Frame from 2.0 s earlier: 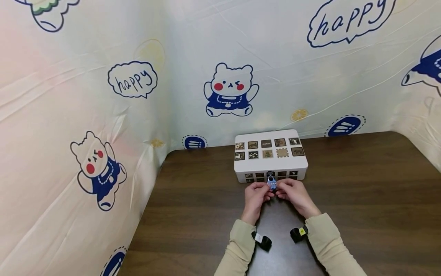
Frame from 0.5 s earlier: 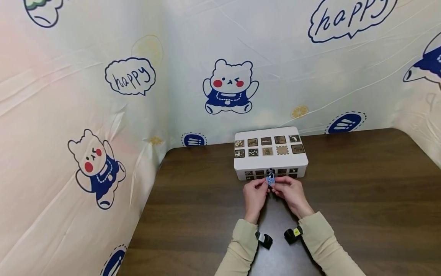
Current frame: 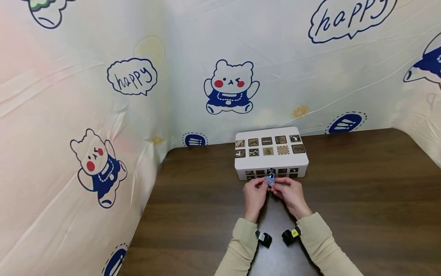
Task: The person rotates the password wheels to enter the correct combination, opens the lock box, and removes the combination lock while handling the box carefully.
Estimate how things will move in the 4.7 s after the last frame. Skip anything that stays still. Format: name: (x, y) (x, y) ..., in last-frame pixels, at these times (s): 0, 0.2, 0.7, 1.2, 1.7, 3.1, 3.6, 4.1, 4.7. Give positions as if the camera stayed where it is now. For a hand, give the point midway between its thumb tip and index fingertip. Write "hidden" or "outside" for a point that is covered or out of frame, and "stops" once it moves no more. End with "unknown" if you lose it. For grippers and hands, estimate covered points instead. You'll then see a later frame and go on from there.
small blue combination padlock: (271, 181) (270, 180) (269, 179) (269, 178) (271, 180) (298, 194) (310, 191) (319, 194) (323, 194)
left hand: (261, 179) (261, 179) (260, 176) (260, 176) (262, 179) (289, 192) (302, 193) (311, 195) (316, 196)
right hand: (266, 183) (267, 182) (266, 181) (266, 181) (268, 182) (295, 194) (308, 193) (316, 195) (321, 196)

